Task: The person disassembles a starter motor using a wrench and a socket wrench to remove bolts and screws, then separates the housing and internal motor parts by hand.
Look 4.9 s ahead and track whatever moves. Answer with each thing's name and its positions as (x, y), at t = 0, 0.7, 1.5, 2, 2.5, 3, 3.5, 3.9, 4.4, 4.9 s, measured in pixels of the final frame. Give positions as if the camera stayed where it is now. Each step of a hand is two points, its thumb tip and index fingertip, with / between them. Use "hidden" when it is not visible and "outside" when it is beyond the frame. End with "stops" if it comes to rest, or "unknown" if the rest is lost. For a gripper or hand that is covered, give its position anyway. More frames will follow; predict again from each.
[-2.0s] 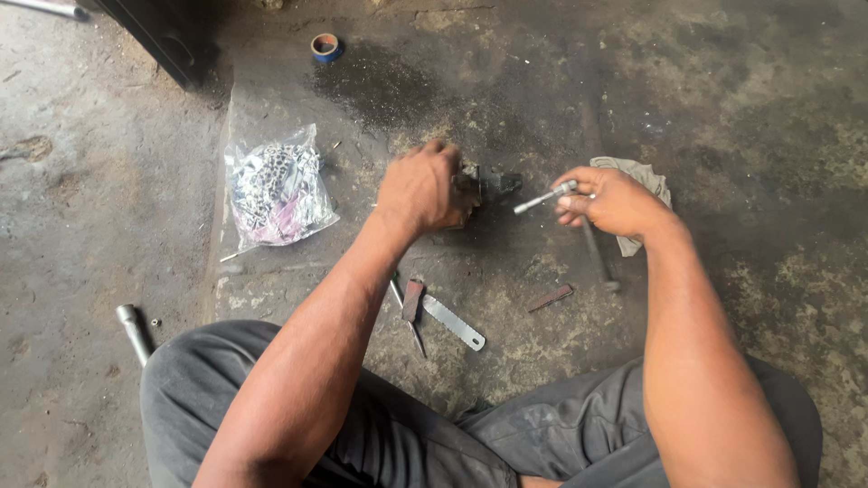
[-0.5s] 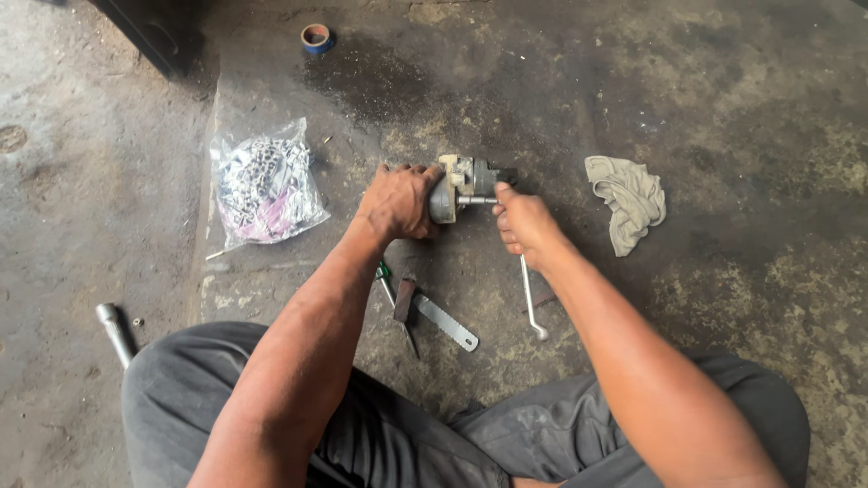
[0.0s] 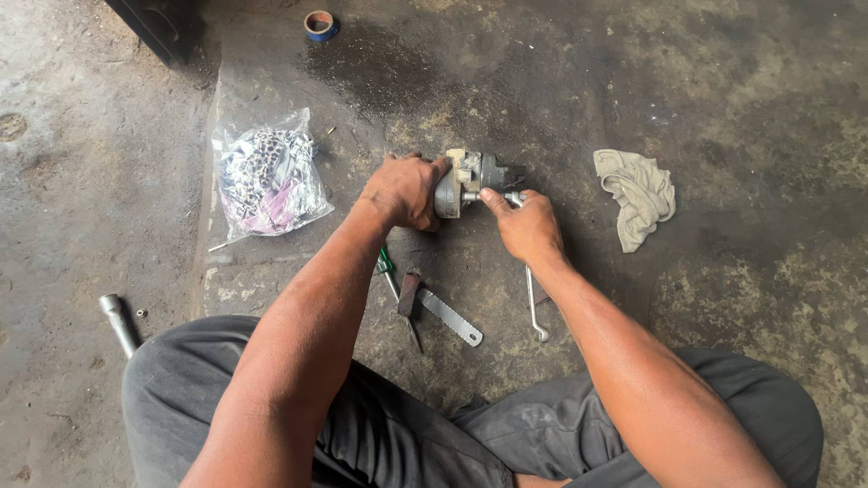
starter motor: (458, 183) (456, 179) (461, 206) (458, 212) (458, 212) (460, 198) (461, 192) stops
silver offset ring wrench with socket: (528, 268) (546, 253) (538, 255) (502, 237) (474, 207) (514, 121) (505, 114) (493, 102) (504, 110) (524, 115)
left hand: (431, 224)/(441, 174) (440, 219)/(446, 157) (449, 240)/(479, 167) (476, 167)/(467, 169) (478, 156)/(462, 154) (478, 238)/(458, 170) (471, 207)/(476, 176) (477, 212)/(454, 144) (450, 235)/(445, 163) (439, 206)/(441, 165)
right hand: (483, 195)/(507, 220) (506, 168)/(521, 186) (510, 177)/(513, 198) (510, 181)/(492, 162) (502, 184)/(499, 168) (497, 184)/(502, 202) (490, 171)/(494, 179) (473, 164)/(491, 162) (490, 155)/(475, 141) (488, 129)/(510, 157)

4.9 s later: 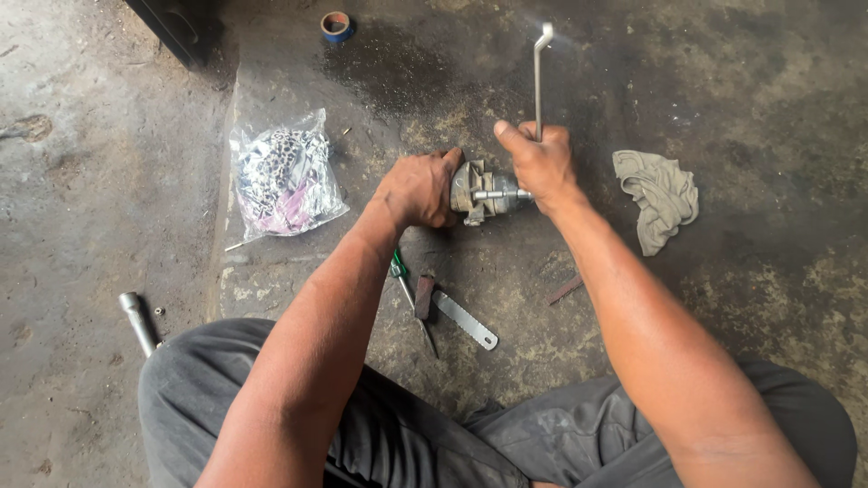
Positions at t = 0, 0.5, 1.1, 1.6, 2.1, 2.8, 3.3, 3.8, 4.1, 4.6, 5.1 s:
starter motor: (467, 190) (462, 170) (462, 180) (457, 196) (456, 211) (453, 203) stops
silver offset ring wrench with socket: (538, 111) (480, 110) (533, 164) (517, 267) (539, 117) (515, 237) (528, 235) (535, 124) (536, 113) (516, 249) (524, 127)
left hand: (451, 205)/(452, 163) (449, 202)/(450, 161) (448, 208)/(450, 161) (438, 218)/(445, 156) (430, 242)/(452, 178) (428, 229)/(443, 166) (435, 240)/(446, 170) (436, 240)/(447, 168) (437, 241)/(446, 170) (432, 236)/(445, 175) (432, 232)/(451, 169)
right hand: (501, 127)/(524, 155) (480, 119)/(475, 135) (507, 193)/(503, 186) (514, 212)/(506, 201) (502, 192)/(491, 197) (501, 211)/(479, 195) (503, 188)/(498, 182) (503, 183)/(496, 189) (487, 194)/(507, 203) (496, 212)/(486, 195) (499, 181)/(493, 187)

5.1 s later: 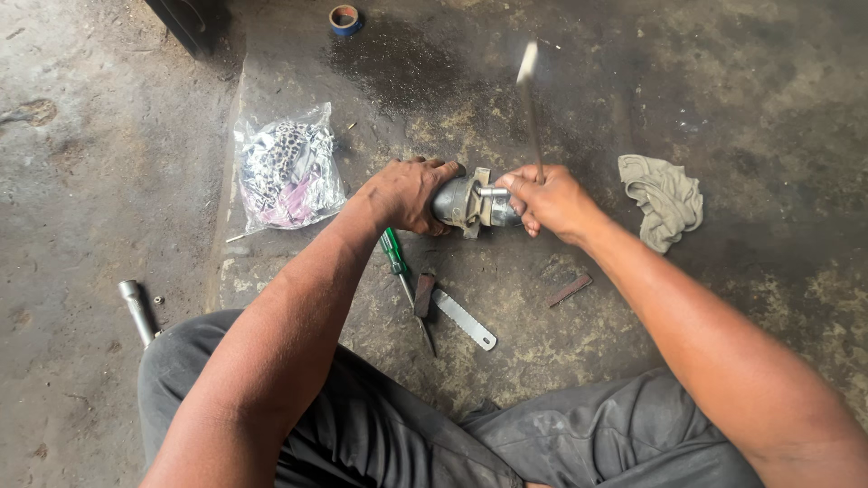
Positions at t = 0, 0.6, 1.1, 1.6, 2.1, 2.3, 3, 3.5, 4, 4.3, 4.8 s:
starter motor: (462, 202) (463, 201) (464, 201) (463, 200) (469, 193) (475, 168) (489, 220) (498, 214) (494, 219) (494, 223) (503, 222)
silver offset ring wrench with socket: (533, 129) (545, 146) (518, 110) (531, 147) (550, 221) (593, 157) (626, 96) (564, 99) (567, 125) (570, 116) (575, 120)
left hand: (438, 232)/(459, 169) (436, 233)/(452, 176) (437, 235)/(452, 179) (444, 234)/(449, 184) (450, 214)/(452, 165) (482, 192)/(451, 171) (530, 264)/(496, 276) (488, 231)/(464, 180) (480, 248)/(473, 179) (489, 265)/(498, 177) (501, 263)/(492, 182)
right hand: (506, 183)/(499, 188) (505, 175)/(501, 189) (504, 190)/(500, 187) (497, 197)/(495, 185) (563, 171)/(531, 152) (599, 148)/(589, 131) (584, 165)/(585, 157) (533, 168)/(547, 156) (522, 189)/(537, 180) (518, 191)/(542, 184) (612, 35)/(588, 93)

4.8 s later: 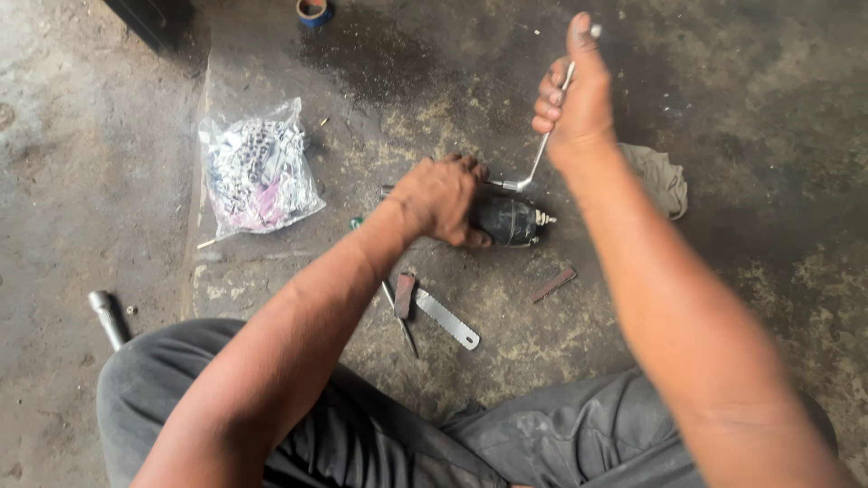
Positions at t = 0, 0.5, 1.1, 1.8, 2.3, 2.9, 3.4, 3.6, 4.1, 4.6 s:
starter motor: (486, 216) (485, 219) (481, 233) (430, 194) (481, 220) (475, 211) (473, 211) (473, 211) (480, 206) (487, 199)
silver offset ring wrench with socket: (556, 108) (552, 123) (567, 158) (499, 247) (573, 157) (549, 104) (554, 129) (495, 109) (557, 102) (578, 102)
left hand: (484, 258)/(474, 175) (486, 242)/(494, 180) (465, 260)/(497, 192) (485, 234)/(502, 187) (471, 262)/(479, 166) (473, 262)/(465, 162) (472, 260)/(463, 156) (467, 259)/(461, 156) (472, 251)/(465, 157) (491, 228)/(476, 158)
right hand: (591, 18)/(569, 80) (576, 35)/(568, 96) (547, 137)/(583, 165) (473, 259)/(498, 262) (509, 195)/(506, 195) (512, 174)/(504, 189) (515, 166)/(502, 181) (501, 178)/(493, 166) (528, 176)/(519, 176) (528, 178)/(515, 187)

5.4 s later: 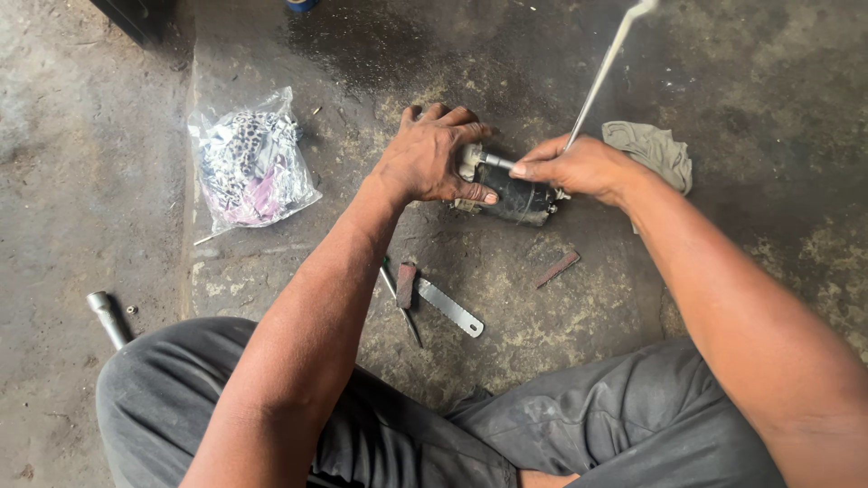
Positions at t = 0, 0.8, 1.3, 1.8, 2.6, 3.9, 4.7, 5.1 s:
silver offset ring wrench with socket: (594, 89) (599, 129) (594, 149) (537, 239) (535, 234) (528, 246) (634, 93) (582, 101)
left hand: (489, 214)/(485, 135) (500, 177)/(496, 161) (495, 186)/(493, 168) (497, 171)/(496, 155) (486, 168)/(480, 155) (496, 175)/(486, 167) (493, 177)/(492, 163) (495, 176)/(496, 162)
right hand: (518, 175)/(522, 174) (582, 90)/(579, 123) (560, 138)/(579, 167) (539, 312)/(541, 301) (522, 182)/(528, 177) (529, 226)/(535, 183) (627, 84)/(607, 88) (582, 87)/(563, 89)

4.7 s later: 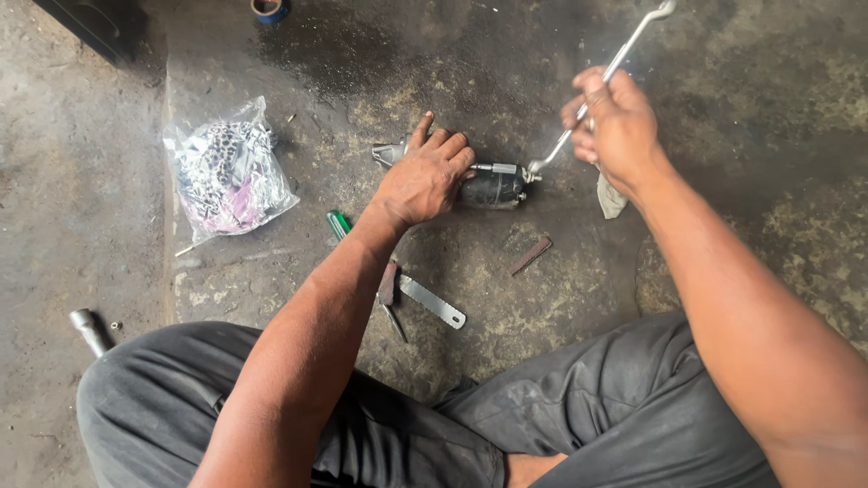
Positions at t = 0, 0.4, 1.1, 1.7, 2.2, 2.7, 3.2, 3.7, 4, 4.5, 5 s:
starter motor: (472, 183) (472, 183) (466, 180) (431, 149) (433, 148) (431, 146) (430, 150) (429, 149) (432, 152) (432, 152) (424, 155)
silver offset ring wrench with socket: (598, 84) (552, 95) (500, 220) (491, 205) (530, 81) (495, 61) (489, 185) (512, 95) (524, 69) (498, 106) (443, 195)
left hand: (471, 172)/(469, 159) (473, 171)/(472, 157) (457, 172)/(465, 154) (427, 147)/(423, 128) (425, 140)/(424, 126) (418, 143)/(427, 122) (422, 142)/(425, 127) (420, 143)/(421, 132) (421, 143)/(426, 130) stops
right hand: (591, 76)/(573, 81) (551, 82)/(534, 85) (496, 207)/(497, 200) (463, 183)/(458, 165) (504, 103)/(498, 86) (478, 59)/(475, 79) (471, 158)/(467, 167) (487, 117)/(489, 96) (505, 70)/(507, 62) (491, 87)/(484, 102) (460, 173)/(436, 184)

